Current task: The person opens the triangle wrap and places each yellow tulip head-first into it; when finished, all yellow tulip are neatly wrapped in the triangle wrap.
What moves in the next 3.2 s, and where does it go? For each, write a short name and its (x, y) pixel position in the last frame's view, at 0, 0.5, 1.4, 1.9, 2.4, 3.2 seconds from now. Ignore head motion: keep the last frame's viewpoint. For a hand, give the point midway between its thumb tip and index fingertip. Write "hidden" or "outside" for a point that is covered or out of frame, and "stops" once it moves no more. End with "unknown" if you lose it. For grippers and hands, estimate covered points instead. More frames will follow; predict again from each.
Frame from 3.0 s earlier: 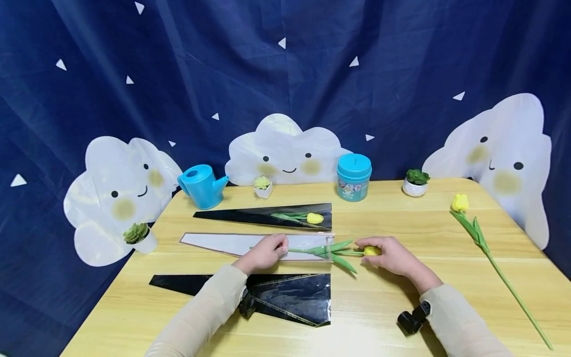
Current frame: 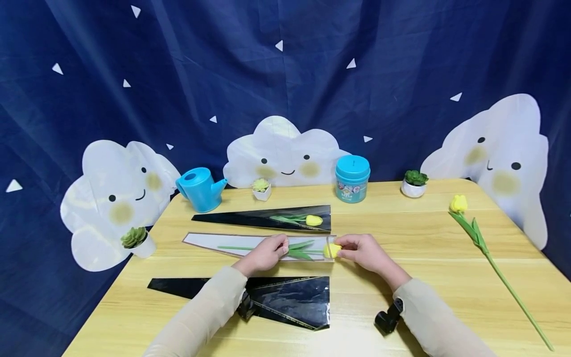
yellow tulip: (282, 250) (273, 250) (260, 252) (254, 249) stops
left hand: (285, 250) (285, 250) (286, 249) (283, 248) (279, 253) (279, 285)
right hand: (335, 250) (327, 250) (314, 249) (326, 249) (400, 239) (506, 278)

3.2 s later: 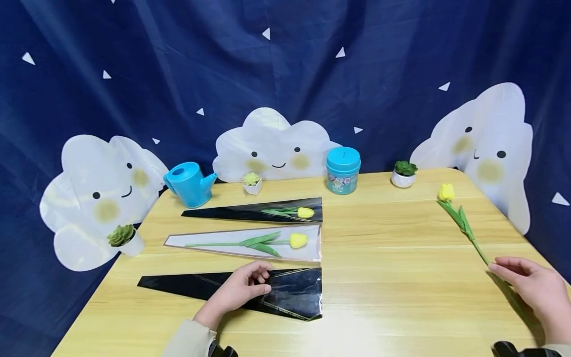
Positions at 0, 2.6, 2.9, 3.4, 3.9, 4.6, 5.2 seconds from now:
yellow tulip: (481, 254) (458, 232) (447, 232) (424, 238) (400, 245) (383, 256) (356, 263)
black triangular flower wrap: (250, 290) (252, 279) stops
right hand: (491, 264) (449, 245) (432, 244) (398, 253) (371, 260) (343, 266) (332, 280)

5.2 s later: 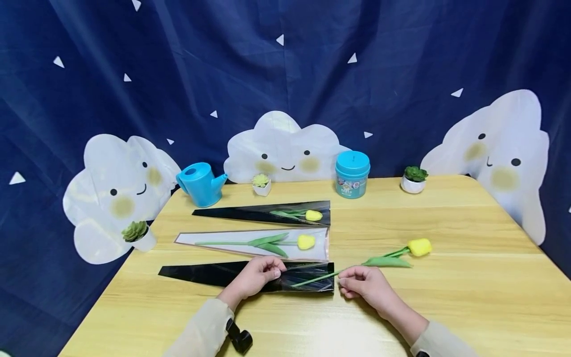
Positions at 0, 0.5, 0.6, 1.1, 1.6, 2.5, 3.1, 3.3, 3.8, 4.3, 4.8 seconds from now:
yellow tulip: (363, 266) (364, 267) (363, 267) (364, 266) (365, 266) (367, 269) (360, 271) (356, 272) (348, 274) (333, 276) (323, 276)
black triangular flower wrap: (262, 276) (262, 276) (262, 276) (262, 276) (262, 277) (262, 275) (262, 277) (263, 277) (266, 276) (271, 275) (275, 275)
left hand: (280, 273) (280, 274) (280, 274) (281, 274) (280, 274) (280, 274) (282, 275) (282, 275) (285, 275) (289, 273) (294, 274)
right hand: (339, 282) (352, 271) (356, 268) (372, 259) (376, 262) (379, 268) (375, 272) (371, 272) (362, 274) (351, 277) (340, 276)

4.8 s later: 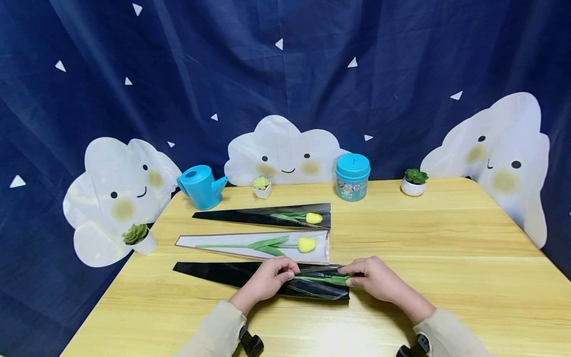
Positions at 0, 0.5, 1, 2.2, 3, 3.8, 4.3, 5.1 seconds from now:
yellow tulip: (324, 279) (319, 278) (319, 278) (320, 279) (309, 272) (307, 275) (305, 275) (299, 276)
right hand: (341, 279) (337, 278) (352, 272) (358, 277) (350, 274) (359, 273) (360, 278) (357, 284)

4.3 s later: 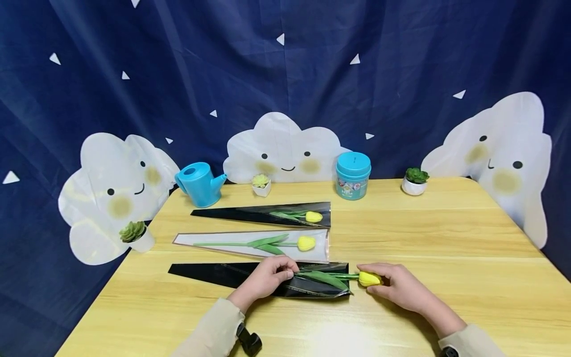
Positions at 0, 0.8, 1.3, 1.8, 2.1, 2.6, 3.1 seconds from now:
yellow tulip: (305, 275) (299, 276) (292, 276) (289, 275) (288, 276) (286, 276) hidden
right hand: (361, 278) (357, 284) (350, 286) (356, 278) stops

